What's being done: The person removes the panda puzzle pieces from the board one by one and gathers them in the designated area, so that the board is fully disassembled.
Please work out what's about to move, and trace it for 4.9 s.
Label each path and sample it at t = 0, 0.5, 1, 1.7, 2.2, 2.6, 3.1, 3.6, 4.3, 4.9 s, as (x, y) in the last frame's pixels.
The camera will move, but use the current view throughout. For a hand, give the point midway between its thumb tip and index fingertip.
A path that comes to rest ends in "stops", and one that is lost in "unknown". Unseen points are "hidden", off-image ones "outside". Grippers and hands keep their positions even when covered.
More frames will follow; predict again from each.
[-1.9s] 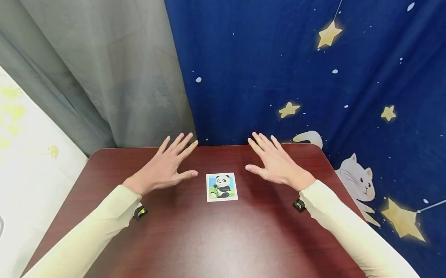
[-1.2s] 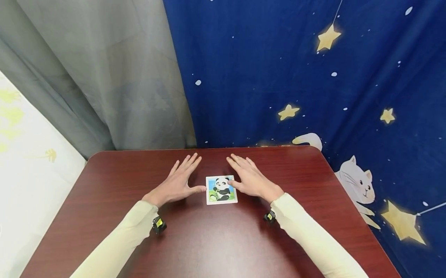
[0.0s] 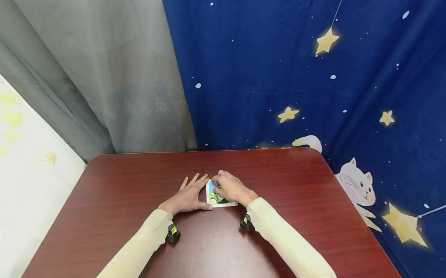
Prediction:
sky-blue corner puzzle piece: (213, 186) (213, 186) (213, 186) (212, 184) (213, 184) (212, 184) (225, 180) (243, 177) stops
right hand: (208, 186) (208, 187) (207, 187) (207, 186) (208, 184) (209, 182) (222, 177) (240, 174) (242, 172) (228, 178)

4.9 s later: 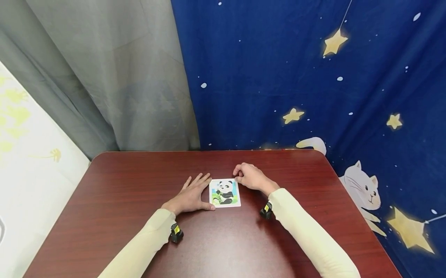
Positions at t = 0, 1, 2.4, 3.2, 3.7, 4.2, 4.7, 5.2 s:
puzzle piece with panda's forehead and ear: (224, 185) (224, 185) (223, 184) (230, 182) (244, 178) (256, 176) (259, 177) (259, 177)
right hand: (231, 178) (219, 188) (219, 186) (224, 183) (239, 180) (253, 176) (255, 176) (246, 177)

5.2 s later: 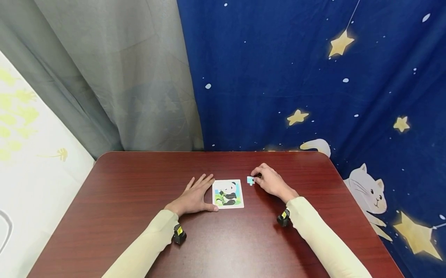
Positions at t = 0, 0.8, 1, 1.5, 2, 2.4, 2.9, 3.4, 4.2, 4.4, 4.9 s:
corner puzzle piece with panda ear and sky: (235, 185) (235, 185) (235, 185) (236, 185) (236, 184) (234, 184) (239, 182) (263, 175) (276, 179) stops
right hand: (249, 178) (233, 185) (231, 186) (229, 187) (228, 185) (227, 184) (234, 180) (257, 175) (273, 178) (272, 178) (266, 172)

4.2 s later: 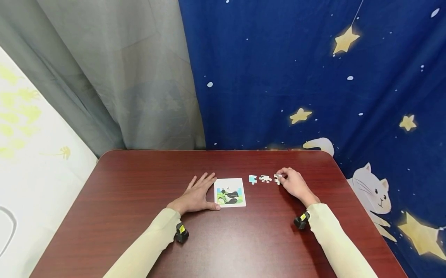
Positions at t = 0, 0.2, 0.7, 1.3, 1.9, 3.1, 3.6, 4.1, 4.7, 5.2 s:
right hand: (275, 177) (274, 177) (268, 171) (246, 175) (231, 179) (218, 194) stops

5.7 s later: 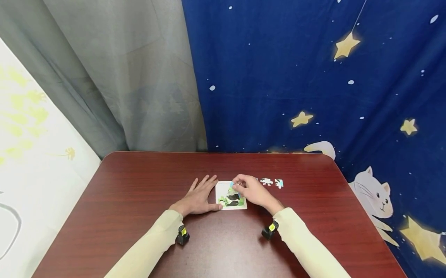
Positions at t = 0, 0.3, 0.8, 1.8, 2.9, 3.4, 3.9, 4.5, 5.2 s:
puzzle piece with bamboo and sky: (233, 188) (247, 190) (256, 192) stops
puzzle piece with panda's chin and chest: (231, 196) (231, 196) (231, 196) (231, 196) (231, 196) (231, 193) (232, 193) (236, 192) (259, 190)
right hand: (228, 187) (241, 191) (252, 192) (242, 192) (226, 195) (227, 195) (228, 192) (231, 189) (254, 186)

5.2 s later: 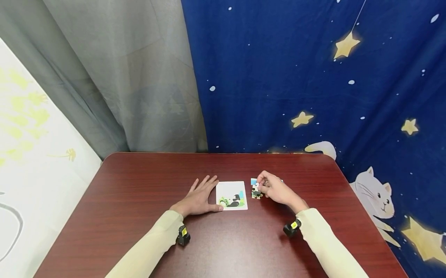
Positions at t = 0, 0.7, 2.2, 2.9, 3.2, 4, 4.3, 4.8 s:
puzzle piece with panda's chin and chest: (259, 191) (269, 194) hidden hidden hidden hidden hidden (265, 196)
puzzle piece with panda's black shoulder: (240, 195) (240, 195) (240, 195) (240, 195) (239, 194) (243, 191) (251, 191) (269, 193)
right hand: (255, 186) (267, 190) (239, 193) (238, 195) (236, 195) (240, 195) (247, 190) (266, 193)

